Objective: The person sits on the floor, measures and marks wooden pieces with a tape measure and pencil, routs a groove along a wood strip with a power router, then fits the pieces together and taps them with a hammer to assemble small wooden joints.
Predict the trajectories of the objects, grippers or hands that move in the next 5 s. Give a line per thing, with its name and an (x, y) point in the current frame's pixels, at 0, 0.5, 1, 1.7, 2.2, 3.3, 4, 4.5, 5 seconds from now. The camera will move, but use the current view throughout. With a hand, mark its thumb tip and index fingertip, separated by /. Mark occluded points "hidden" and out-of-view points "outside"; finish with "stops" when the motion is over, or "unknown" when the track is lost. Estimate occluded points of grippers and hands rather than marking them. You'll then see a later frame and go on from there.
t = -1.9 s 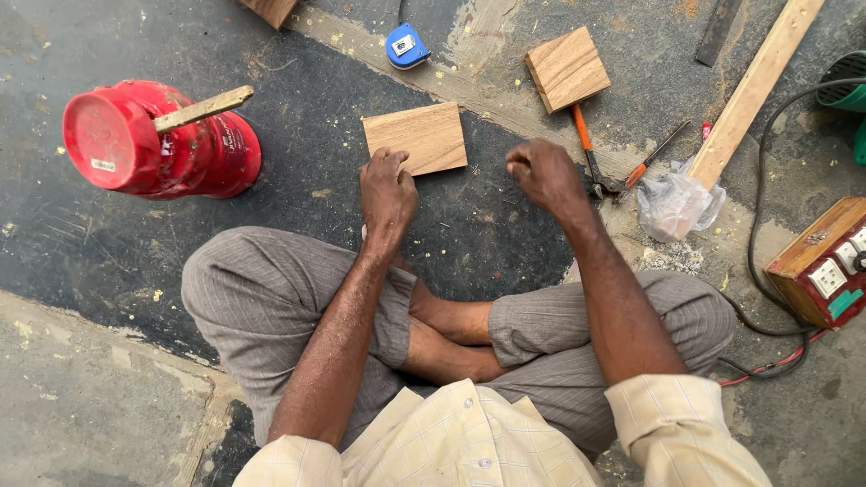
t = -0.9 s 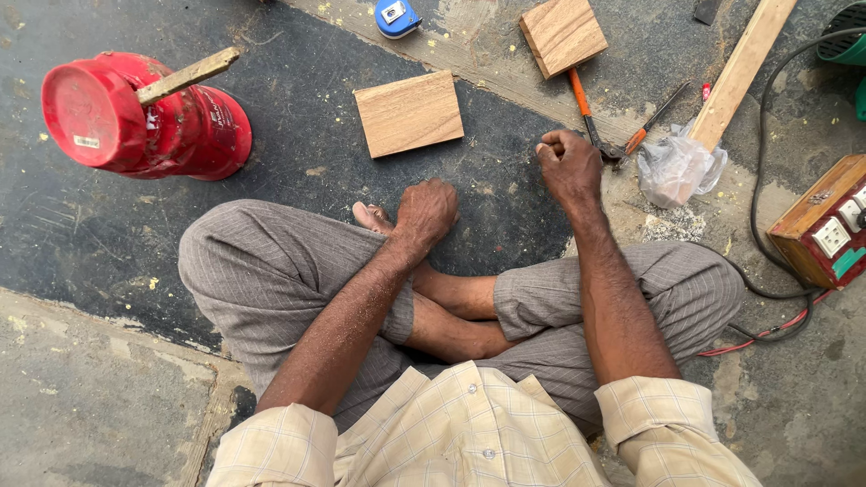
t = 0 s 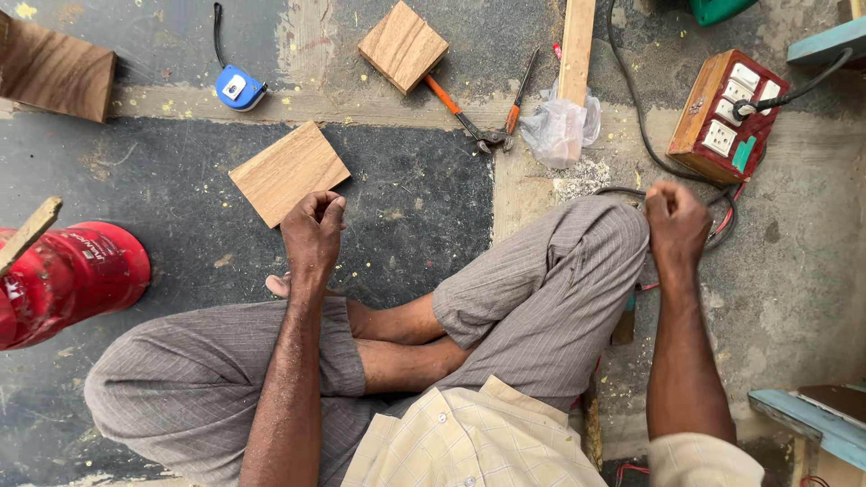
blue tape measure: (238, 88) (238, 88) (238, 88) (238, 88) (238, 88) (238, 88) (238, 88) (238, 88) (243, 56)
wooden-handled hammer: (591, 426) (625, 382) (684, 302) (373, 139) (370, 145) (365, 156) (380, 173) (381, 174) (442, 190)
left hand: (339, 200)/(338, 202) (312, 195)/(309, 197) (295, 150)/(292, 148) (298, 126)/(297, 126) (301, 127)/(301, 126) (298, 126)/(293, 114) (294, 135)/(269, 99) (295, 133)/(268, 99) (280, 85)/(268, 49)
right hand: (656, 191)/(657, 185) (575, 345)/(599, 326) (667, 296)/(683, 244) (394, 166)/(399, 121) (384, 171)/(390, 126) (355, 155)/(342, 112) (361, 147)/(370, 114) (357, 148)/(368, 119) (427, 154)/(437, 130)

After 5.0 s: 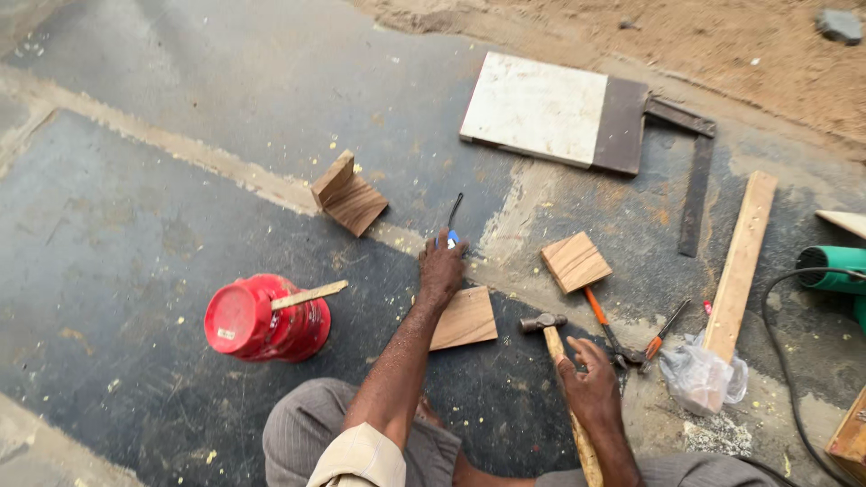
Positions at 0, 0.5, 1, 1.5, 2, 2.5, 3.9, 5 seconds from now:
blue tape measure: (451, 241) (539, 357) (554, 377) (569, 374) (610, 479) outside outside (582, 486)
wooden-handled hammer: (570, 395) (567, 421) stops
joined wooden block assembly: (348, 195) (348, 195) (354, 197) (472, 243) (461, 345) (455, 352) (455, 345) (402, 256)
left hand: (462, 263)/(465, 240) (544, 330)/(539, 331) (337, 183)/(314, 155) (410, 228)/(416, 219) (421, 302)/(430, 305) (422, 298)/(431, 315) (416, 297)/(428, 305) (363, 244)/(342, 228)
right hand: (560, 357)/(573, 340) (543, 341)/(545, 305) (555, 351)/(542, 350) (577, 340)/(559, 337) (587, 432)/(577, 443) (547, 465)/(543, 484) (506, 476)/outside (576, 438)/(555, 447)

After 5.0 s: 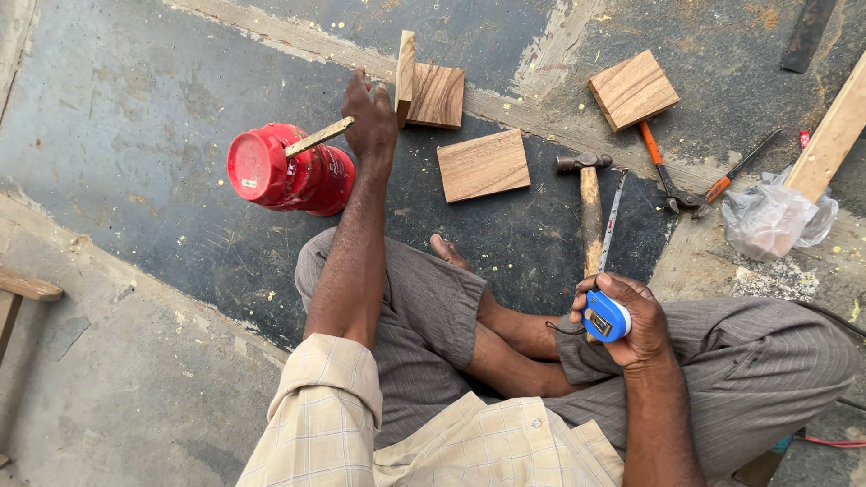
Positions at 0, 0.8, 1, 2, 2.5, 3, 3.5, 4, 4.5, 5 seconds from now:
blue tape measure: (606, 317) (603, 314) (604, 313) (637, 262) (653, 250) stops
wooden-handled hammer: (591, 237) (591, 237) (591, 237) (591, 237) (591, 237) (628, 260) (623, 260) (600, 260) (575, 253) (570, 205)
joined wooden block assembly: (425, 88) (397, 82) (390, 57) stops
left hand: (384, 80)/(361, 63) (365, 68)/(346, 44) (350, 64)/(332, 51) (418, 103)/(411, 88) (503, 190)/(505, 184) (576, 226)/(573, 217) (523, 202)/(529, 194) (494, 163)/(491, 152) (488, 160)/(486, 159) (510, 178)/(512, 172)
right hand: (608, 276)/(584, 285) (607, 275)/(586, 283) (609, 276)/(587, 285) (643, 236)/(631, 238) (586, 230)/(620, 209) (616, 255)/(652, 223) (611, 242)/(643, 220) (602, 222)/(599, 225) (586, 224)/(592, 227) (577, 210)/(600, 179)

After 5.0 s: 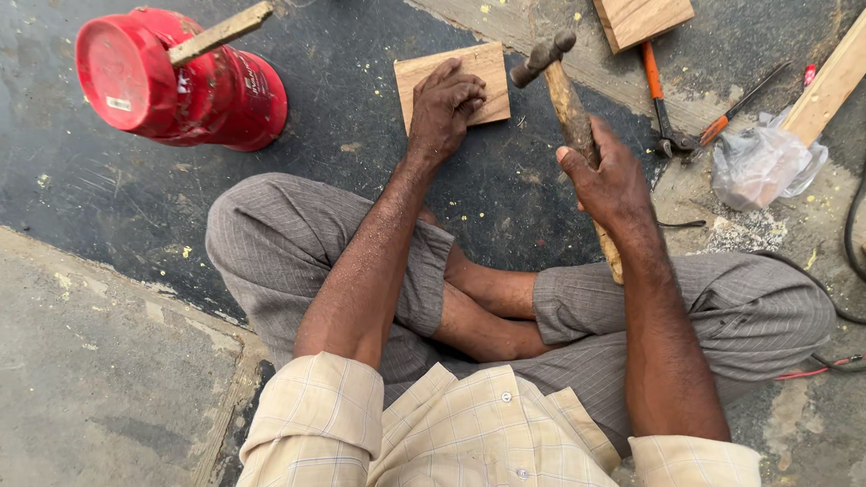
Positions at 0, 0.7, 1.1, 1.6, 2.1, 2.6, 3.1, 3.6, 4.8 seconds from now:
wooden-handled hammer: (582, 149) (573, 133) (587, 149) (583, 158) (583, 158) (563, 152) (568, 154) (599, 158) (535, 287)
left hand: (481, 104)/(483, 96) (481, 109)/(484, 100) (480, 111)/(485, 102) (482, 109)/(488, 100) (475, 102)/(487, 92) (459, 97)/(470, 41) (466, 93)/(473, 32) (462, 85)/(472, 24) (421, 98)/(413, 74)
right hand: (560, 148)/(587, 110) (553, 156)/(576, 114) (560, 162)/(568, 114) (552, 165)/(555, 122) (554, 161)/(562, 117) (545, 159)/(549, 116) (550, 156)/(553, 115) (573, 161)/(576, 113) (602, 91)/(683, 40)

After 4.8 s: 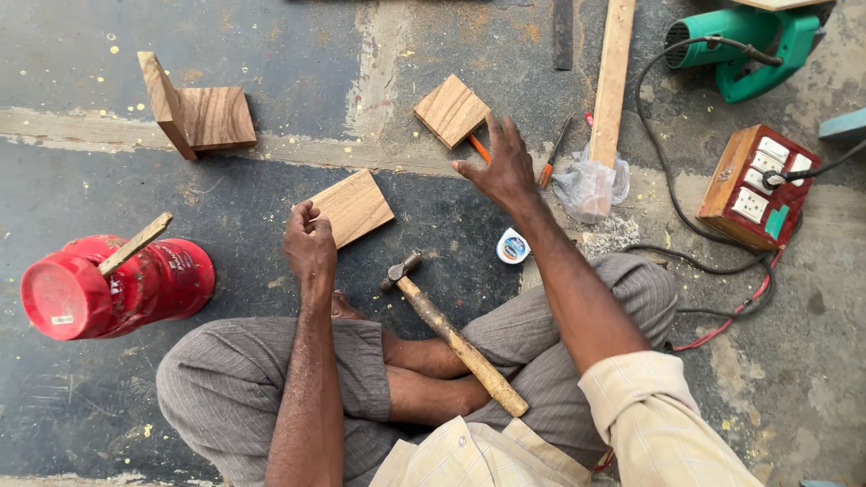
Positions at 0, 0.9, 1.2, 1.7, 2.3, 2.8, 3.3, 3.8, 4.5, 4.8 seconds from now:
rectangular wooden board: (350, 208) (367, 236) (364, 256) (366, 254) (368, 254) (367, 253) (366, 247) (324, 197) (338, 216) (321, 232)
square wooden block: (451, 111) (426, 200) (367, 215) (374, 216) (380, 212) (383, 210) (391, 215) (377, 215) (379, 218) (375, 249)
left hand: (321, 218)/(309, 202) (379, 226)/(351, 196) (348, 220)/(346, 184) (356, 213)/(355, 195) (356, 212)/(353, 198) (354, 213)/(351, 198) (365, 226)/(367, 200) (355, 221)/(364, 195) (351, 204)/(341, 153) (330, 210)/(346, 218)
right hand: (456, 166)/(495, 115) (441, 205)/(447, 203) (383, 229)/(387, 214) (393, 242)/(388, 191) (414, 229)/(405, 216) (416, 219)/(402, 201) (403, 223)/(411, 205) (354, 212)/(362, 204) (364, 212)/(377, 186) (381, 219)/(378, 212)

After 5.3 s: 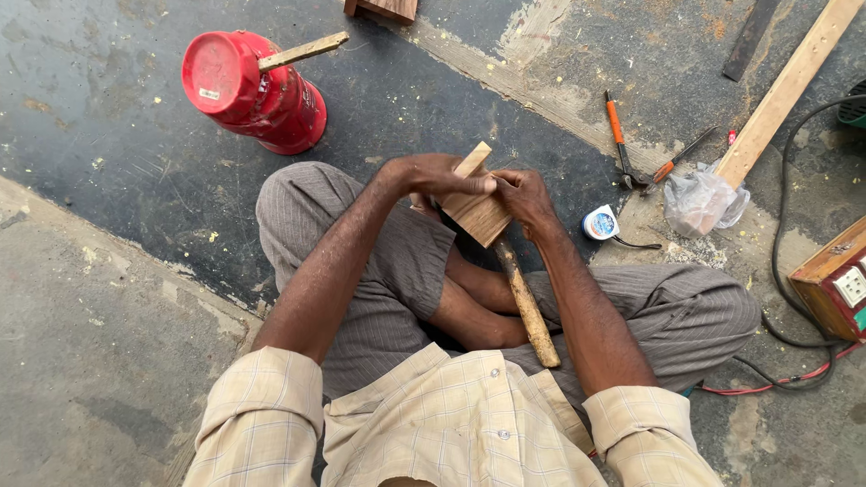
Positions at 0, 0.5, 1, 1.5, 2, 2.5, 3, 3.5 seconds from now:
rectangular wooden board: (467, 165) (459, 163) (457, 144) (448, 121) (465, 151) (454, 89) (459, 107) (454, 116)
square wooden block: (480, 212) (474, 204) (475, 181) (467, 150) (462, 185) (478, 133) (482, 152) (479, 153)
left hand: (477, 184)/(463, 172) (458, 189)/(461, 149) (457, 169)/(453, 134) (453, 105)/(452, 109) (448, 168)/(470, 143) (443, 162)/(450, 109) (438, 104)/(466, 102) (437, 113)/(466, 126)
right hand: (489, 177)/(484, 180) (457, 230)/(493, 180) (462, 222)/(472, 174) (459, 190)/(463, 146) (450, 197)/(472, 154) (460, 172)/(475, 125) (467, 188)/(474, 134) (462, 195)/(471, 141)

